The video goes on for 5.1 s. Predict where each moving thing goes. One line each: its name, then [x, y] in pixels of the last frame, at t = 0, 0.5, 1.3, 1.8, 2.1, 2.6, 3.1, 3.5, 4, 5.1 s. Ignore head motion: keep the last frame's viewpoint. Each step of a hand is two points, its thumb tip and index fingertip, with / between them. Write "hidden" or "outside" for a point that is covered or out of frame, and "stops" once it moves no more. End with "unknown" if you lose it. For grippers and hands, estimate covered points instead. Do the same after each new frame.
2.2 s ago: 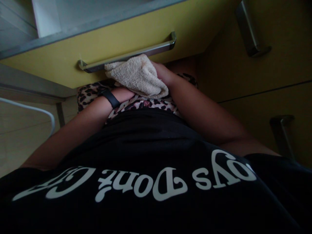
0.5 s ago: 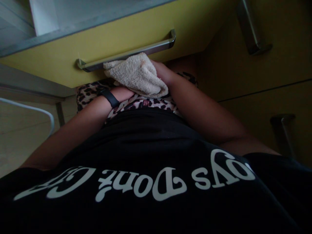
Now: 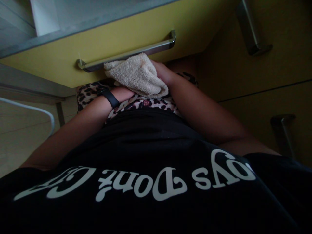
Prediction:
left hand: [140, 87]/[141, 95] [140, 86]/[143, 88] [140, 86]/[143, 88] [140, 87]/[143, 93] [140, 87]/[143, 93] [140, 88]/[143, 94] [140, 86]/[142, 93] [140, 87]/[142, 89] [140, 86]/[143, 94] [140, 87]/[142, 92]

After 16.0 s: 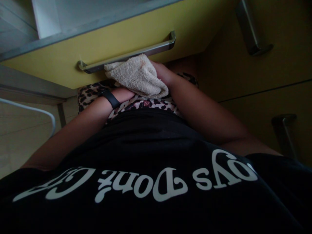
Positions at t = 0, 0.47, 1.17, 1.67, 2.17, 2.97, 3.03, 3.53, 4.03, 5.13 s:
left hand: [142, 86]/[141, 95] [140, 86]/[142, 96] [140, 88]/[143, 95] [141, 88]/[143, 95] [140, 87]/[141, 94] [140, 86]/[142, 91] [140, 86]/[143, 90] [141, 86]/[143, 89] unknown

